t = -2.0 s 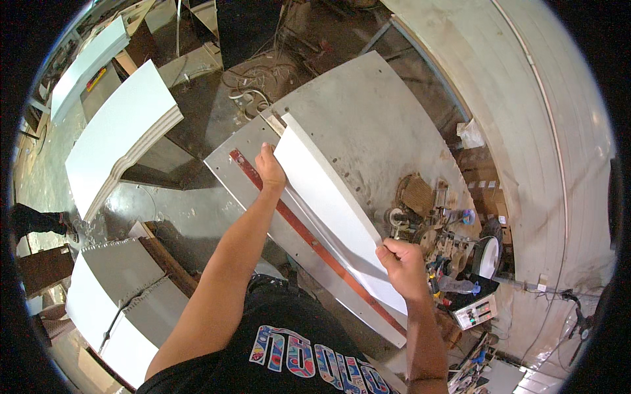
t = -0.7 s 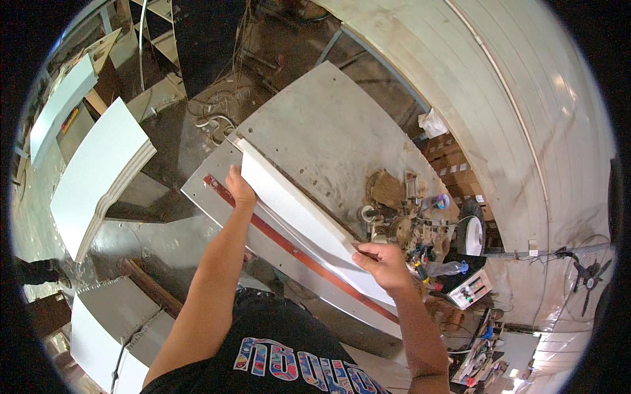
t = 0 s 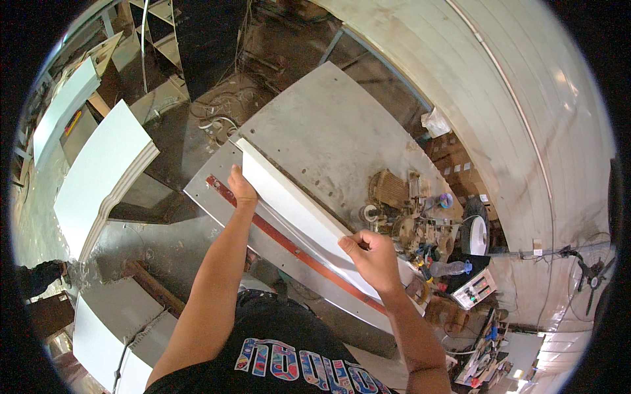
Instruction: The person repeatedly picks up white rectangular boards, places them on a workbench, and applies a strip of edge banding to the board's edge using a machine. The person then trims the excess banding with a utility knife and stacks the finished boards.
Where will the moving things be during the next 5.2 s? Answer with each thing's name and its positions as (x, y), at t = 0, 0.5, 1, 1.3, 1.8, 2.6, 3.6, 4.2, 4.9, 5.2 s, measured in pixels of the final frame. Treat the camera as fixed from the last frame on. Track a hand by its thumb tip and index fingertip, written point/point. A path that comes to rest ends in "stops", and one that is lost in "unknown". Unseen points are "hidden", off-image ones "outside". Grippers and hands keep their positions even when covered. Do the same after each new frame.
white notched board: (308, 217) (305, 219) (300, 213) (293, 215) (299, 215) (296, 213) (296, 214) (300, 218) (319, 243) (316, 242)
left hand: (232, 166)/(247, 168) (231, 166)/(244, 166) (233, 166)/(246, 165) (233, 165)/(241, 170) (230, 165)/(243, 162) (231, 165)/(245, 165) (231, 165)/(243, 163) (229, 164)/(238, 161) stops
right hand: (340, 242)/(346, 247) (359, 255)/(360, 262) (346, 248)/(347, 248) (336, 249)/(340, 250) (360, 261)/(362, 263) (337, 242)/(345, 242) (346, 256)/(350, 252) (338, 245)/(344, 245) (397, 308)/(417, 289) (379, 308)/(414, 299)

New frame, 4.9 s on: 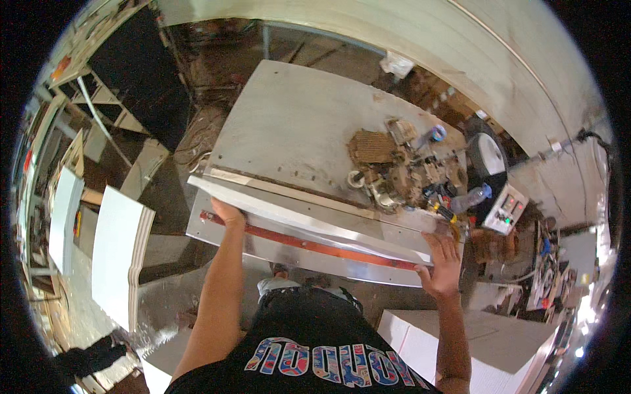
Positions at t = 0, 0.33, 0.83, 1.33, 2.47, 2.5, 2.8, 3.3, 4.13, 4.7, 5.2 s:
white notched board: (315, 229) (316, 228) (319, 222) (282, 281) outside outside outside outside outside outside outside
left hand: (212, 192)/(221, 183) (212, 194)/(222, 187) (208, 192)/(224, 188) (201, 335)/(215, 323) outside outside outside outside (329, 390)/outside outside (231, 360)/(225, 358)
right hand: (416, 264)/(429, 237) (405, 268)/(439, 246) (391, 241)/(397, 233) (316, 262)/(314, 240) outside outside outside outside (288, 370)/(283, 369) (286, 334)/(278, 331) (268, 287)/(262, 279)

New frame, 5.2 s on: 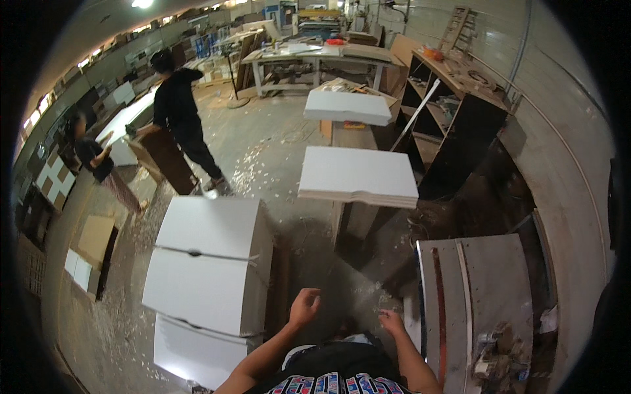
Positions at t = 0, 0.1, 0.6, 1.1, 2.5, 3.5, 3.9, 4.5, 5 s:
white notched board: (358, 172) (358, 172) (358, 172) (360, 175) (365, 193) (448, 306) (457, 310) (457, 313) (446, 326)
left hand: (319, 298)/(318, 292) (335, 283)/(334, 277) (341, 192)/(338, 185) (338, 158)/(329, 149) (324, 209)/(315, 209) (405, 324)/(401, 326) (435, 310)/(434, 308) (454, 268)/(462, 255) (450, 271)/(453, 261)
right hand: (379, 317)/(381, 311) (387, 311)/(388, 305) (383, 274)/(384, 271) (363, 205)/(361, 213) (375, 238)/(370, 249) (427, 349)/(439, 354) (412, 361)/(424, 372) (418, 364)/(429, 374) (410, 374)/outside

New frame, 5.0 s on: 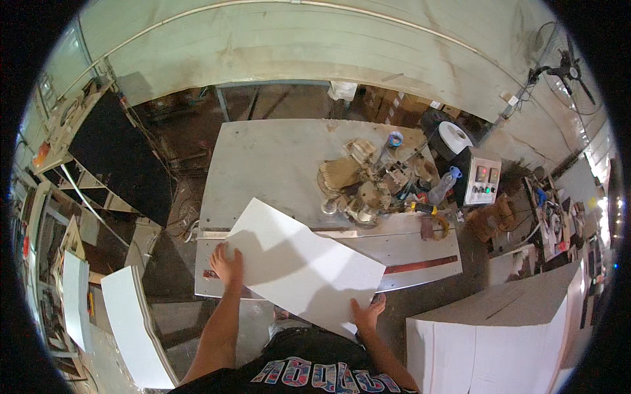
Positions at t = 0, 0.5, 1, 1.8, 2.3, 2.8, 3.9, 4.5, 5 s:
white notched board: (301, 266) (374, 285) (393, 277) (363, 269) (337, 264) (310, 256) (267, 247) (249, 249) (236, 241)
left hand: (236, 252)/(226, 245) (317, 286)/(306, 278) (337, 281)/(326, 274) (304, 273)/(294, 269) (273, 263)/(263, 260) (316, 273)/(305, 270) (253, 258)/(232, 250) (196, 253)/(171, 256) (184, 268)/(174, 281)
right hand: (353, 300)/(380, 292) (423, 306)/(424, 302) (441, 294)/(447, 283) (419, 289)/(429, 277) (399, 289)/(412, 279) (362, 312)/(383, 284) (319, 309)/(330, 276) (299, 306)/(307, 266) (307, 239)/(308, 232)

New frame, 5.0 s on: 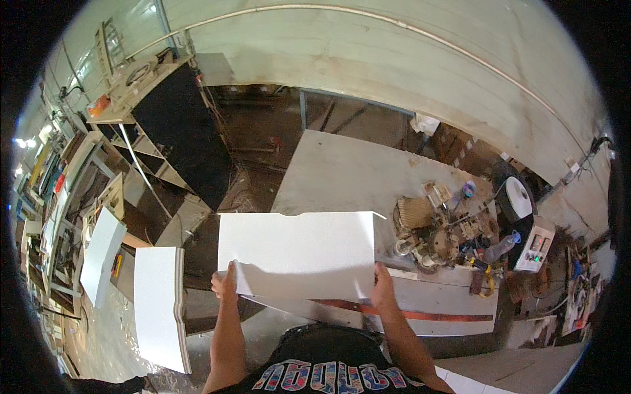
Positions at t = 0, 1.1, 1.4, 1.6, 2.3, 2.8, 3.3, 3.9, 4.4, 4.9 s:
white notched board: (298, 254) (383, 287) (390, 290) (391, 288) (405, 296) (411, 298) (409, 293) (409, 290) (396, 293) (389, 295)
left hand: (234, 265)/(217, 273) (299, 259)/(293, 247) (297, 245)/(300, 244) (292, 242)/(292, 238) (286, 249)/(303, 250) (282, 251)/(301, 252) (286, 249)/(302, 249) (303, 248)/(308, 248) (301, 250)/(301, 243) (318, 283)/(304, 271)
right hand: (371, 271)/(372, 263) (465, 299)/(459, 291) (483, 301)/(476, 297) (514, 314)/(506, 312) (367, 268)/(382, 234) (370, 272)/(385, 240) (373, 269)/(387, 240) (381, 265)/(392, 239) (457, 275)/(463, 264) (471, 303)/(464, 295)

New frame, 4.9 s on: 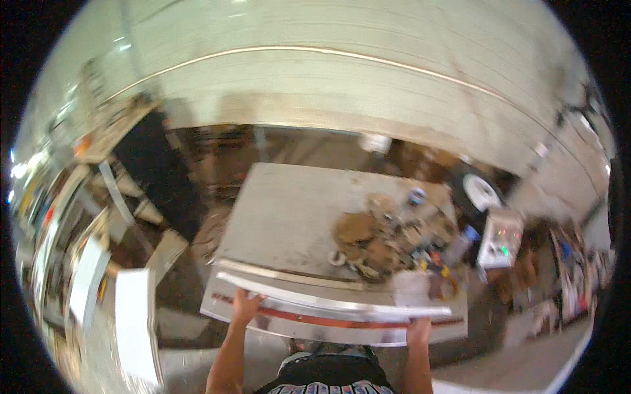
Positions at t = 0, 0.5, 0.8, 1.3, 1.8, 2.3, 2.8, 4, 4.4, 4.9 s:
white notched board: (333, 305) (332, 337) (314, 391) outside outside outside outside stops
left hand: (263, 297)/(251, 286) (300, 361)/(275, 355) outside outside outside outside outside outside outside outside
right hand: (430, 308)/(422, 301) (377, 281)/(370, 269) (323, 318)/(315, 302) outside/(276, 393) outside outside outside outside outside outside

